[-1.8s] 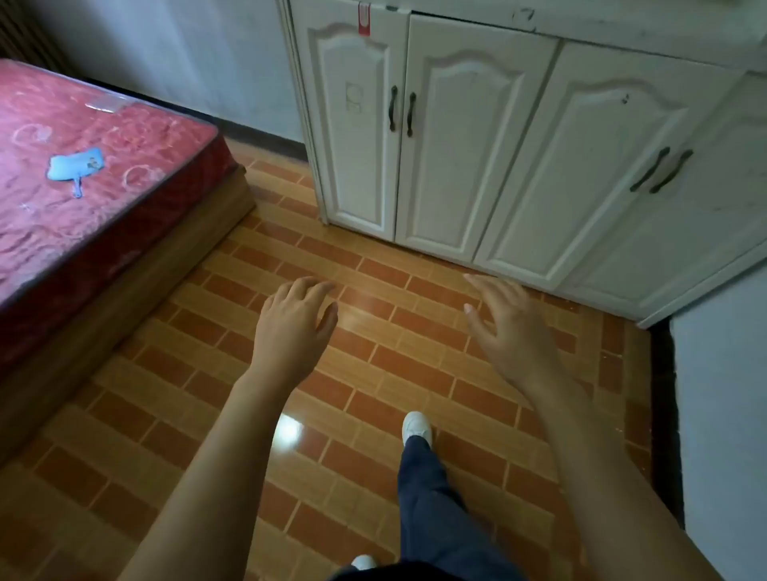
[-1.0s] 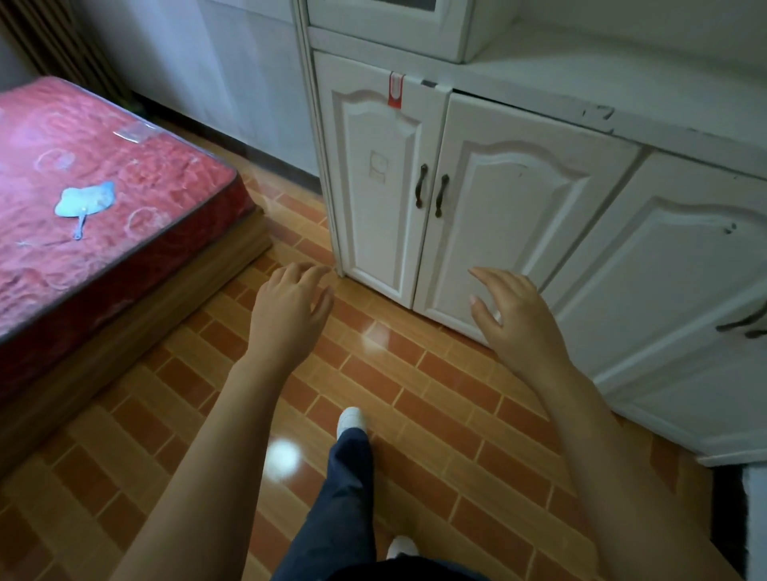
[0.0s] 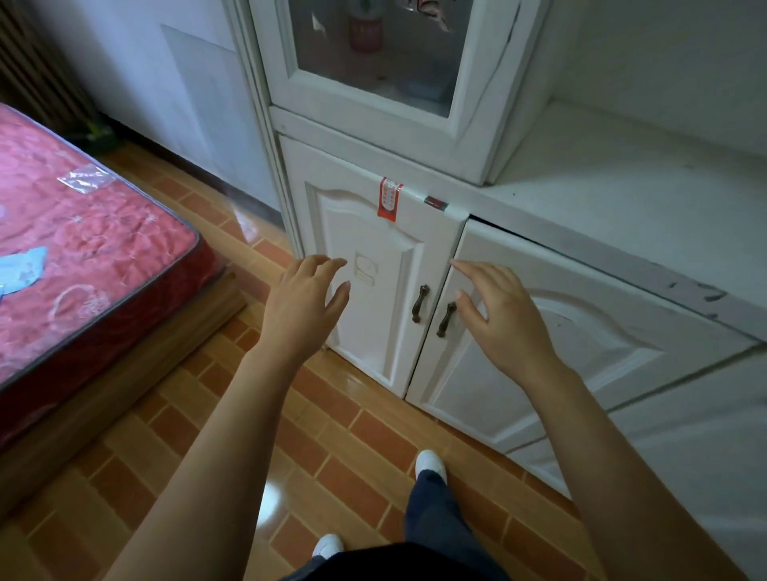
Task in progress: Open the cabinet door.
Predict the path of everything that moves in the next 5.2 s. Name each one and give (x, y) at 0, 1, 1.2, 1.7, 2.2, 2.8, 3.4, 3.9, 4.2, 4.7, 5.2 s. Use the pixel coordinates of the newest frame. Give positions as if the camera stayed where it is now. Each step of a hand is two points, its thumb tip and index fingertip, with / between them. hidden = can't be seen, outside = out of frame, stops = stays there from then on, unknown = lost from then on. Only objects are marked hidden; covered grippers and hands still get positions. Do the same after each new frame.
white cabinet door with glass pane: (383, 66) (383, 66) (383, 66) (383, 66) outside outside outside outside outside outside outside
left hand: (348, 280)/(342, 259) (415, 163)/(398, 136) (447, 94)/(428, 60) (550, 49)/outside (550, 58)/outside (529, 64)/outside (524, 72)/outside (502, 88)/outside (494, 92)/outside (424, 116)/(350, 12) (334, 136)/(256, 53)
right hand: (457, 289)/(452, 260) (534, 163)/(506, 141) (557, 118)/(538, 85) (523, 161)/(526, 118) (493, 206)/(511, 150) (496, 203)/(522, 143) (509, 194)/(513, 163) (497, 199)/(464, 166) (479, 220)/(443, 183) (427, 243)/(385, 204) (376, 262)/(328, 211)

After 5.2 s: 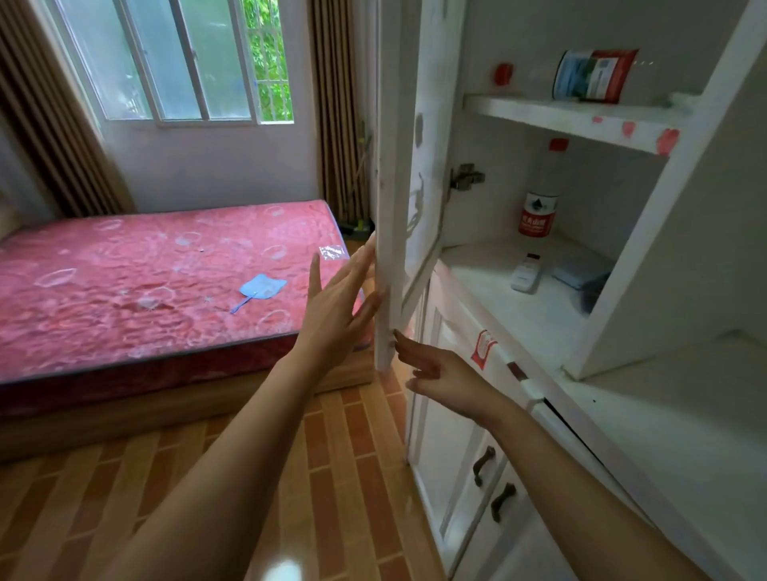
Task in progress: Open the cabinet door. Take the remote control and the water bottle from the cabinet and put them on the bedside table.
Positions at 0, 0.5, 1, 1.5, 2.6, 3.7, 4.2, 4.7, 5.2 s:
white cabinet door with glass pane: (417, 156) (384, 136) (362, 122) (371, 114) (377, 148) stops
white remote with small screen: (526, 273) (526, 273) (526, 273) (526, 273) (526, 273) (526, 273) (526, 254) (523, 256) (487, 240)
left hand: (389, 285)/(370, 232) (330, 276)/(297, 219) (267, 236)/(268, 195) (263, 248)/(265, 196) (474, 281)/(476, 268) (488, 269)/(495, 257) (542, 285)/(527, 250) (526, 278)/(520, 242) (487, 264)/(488, 233)
right hand: (407, 382)/(392, 330) (357, 324)/(345, 292) (338, 282)/(328, 232) (338, 273)/(328, 227) (532, 319)/(532, 288) (518, 303)/(541, 288) (527, 301)/(551, 285) (529, 306)/(551, 290) (529, 279)/(550, 264)

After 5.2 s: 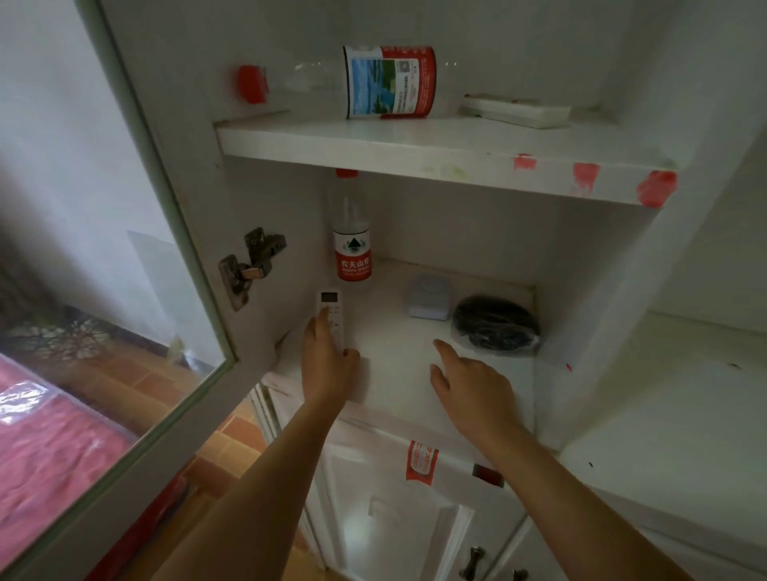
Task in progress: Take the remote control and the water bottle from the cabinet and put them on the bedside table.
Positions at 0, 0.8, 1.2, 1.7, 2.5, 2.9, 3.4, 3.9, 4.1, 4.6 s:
white remote with small screen: (331, 319) (327, 323) (325, 322) (326, 321) (336, 323) (324, 325) (314, 335) (292, 357) (282, 397) outside
water bottle with red cap and red-white label: (351, 235) (351, 235) (352, 233) (358, 235) (395, 292) (403, 301) (415, 317) (436, 347) (459, 381) outside
left hand: (351, 349)/(324, 308) (340, 342)/(319, 309) (339, 342)/(320, 307) (341, 343)/(320, 308) (353, 345)/(326, 309) (343, 356)/(314, 315) (334, 370)/(303, 320) (317, 401)/(279, 342) (314, 447)/(263, 384) outside
right hand: (432, 357)/(435, 323) (359, 276)/(371, 255) (339, 263)/(364, 247) (346, 269)/(365, 254) (373, 338)/(404, 303) (380, 345)/(412, 305) (383, 363)/(422, 320) (399, 402)/(444, 348) (418, 445)/(462, 378) outside

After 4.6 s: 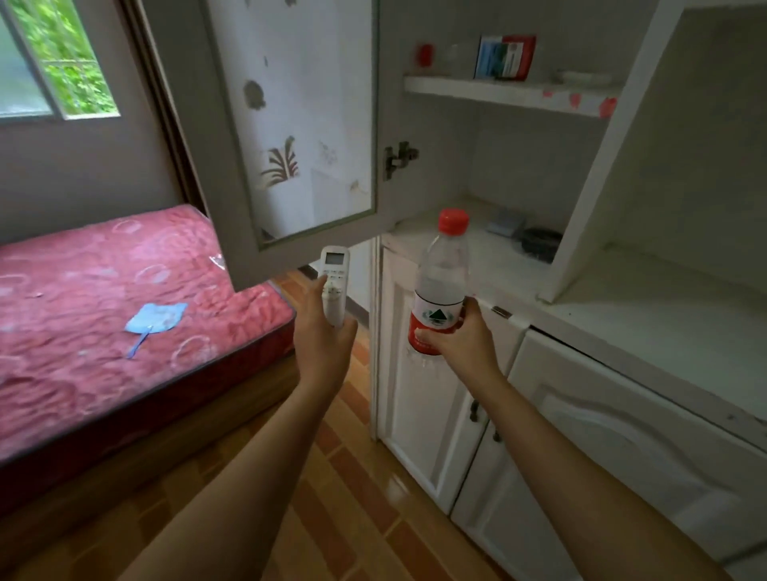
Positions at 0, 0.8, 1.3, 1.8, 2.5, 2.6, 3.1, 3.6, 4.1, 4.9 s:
white remote with small screen: (334, 284) outside hidden hidden hidden hidden hidden hidden hidden hidden
water bottle with red cap and red-white label: (440, 290) outside hidden hidden hidden hidden hidden hidden hidden hidden
left hand: (349, 316)/(327, 275) outside unknown
right hand: (415, 330)/(445, 297) outside/(12, 506) unknown

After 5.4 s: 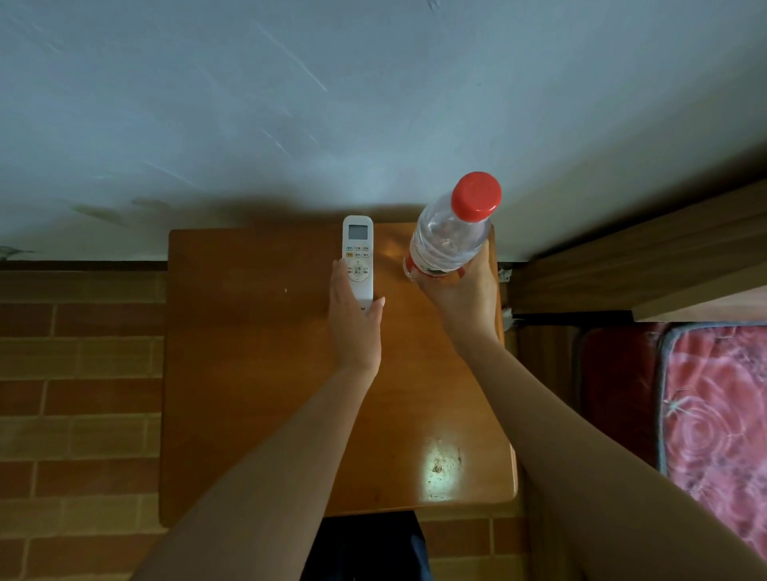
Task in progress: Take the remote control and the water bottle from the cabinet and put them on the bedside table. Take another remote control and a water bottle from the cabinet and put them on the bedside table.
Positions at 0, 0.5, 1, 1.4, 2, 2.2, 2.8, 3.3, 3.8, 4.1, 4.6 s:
water bottle with red cap and red-white label: (449, 232) (446, 233) (454, 264) (454, 264) hidden hidden hidden hidden hidden hidden hidden
left hand: (383, 294)/(341, 259) (371, 301)/(329, 261) (151, 268)/(126, 212) unknown
right hand: (409, 266)/(458, 226) (413, 273)/(466, 230) (403, 322)/(440, 247) unknown

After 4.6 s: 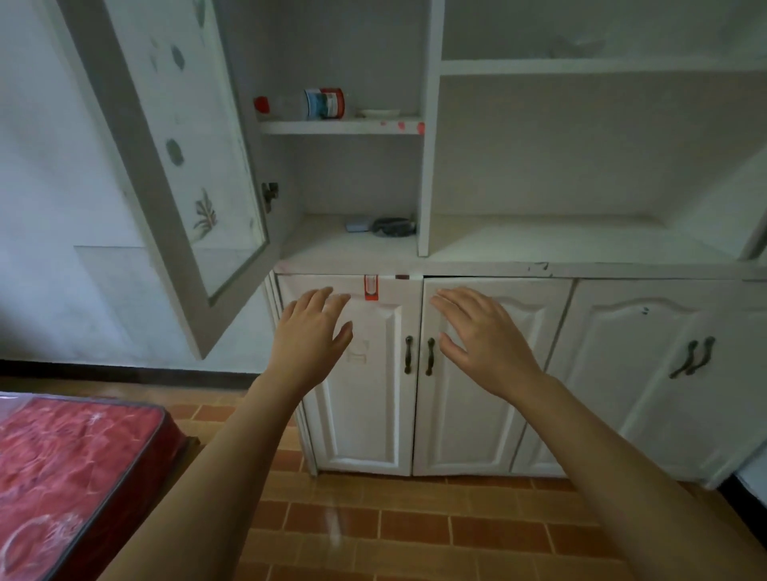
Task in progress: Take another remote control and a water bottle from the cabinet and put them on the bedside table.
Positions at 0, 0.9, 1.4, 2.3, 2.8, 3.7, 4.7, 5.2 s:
clear bottle with red cap and blue-red label: (312, 104) (312, 104) (312, 104) (311, 104) (311, 100) (308, 94) (321, 63) (344, 127)
white remote with many buttons: (380, 114) (380, 114) (380, 114) (380, 114) (373, 108) (374, 113) (397, 63) (422, 125)
left hand: (352, 320)/(346, 290) (346, 218)/(337, 201) (324, 156)/(318, 135) (323, 114)/(312, 84) (318, 107)/(314, 77) (321, 103)/(311, 73) (334, 78)/(319, 38) (358, 141)/(343, 103)
right hand: (441, 333)/(435, 303) (396, 219)/(390, 209) (371, 181)/(366, 170) (368, 101)/(365, 89) (365, 100)/(368, 98) (380, 106)/(380, 104) (400, 68)/(409, 60) (437, 131)/(443, 109)

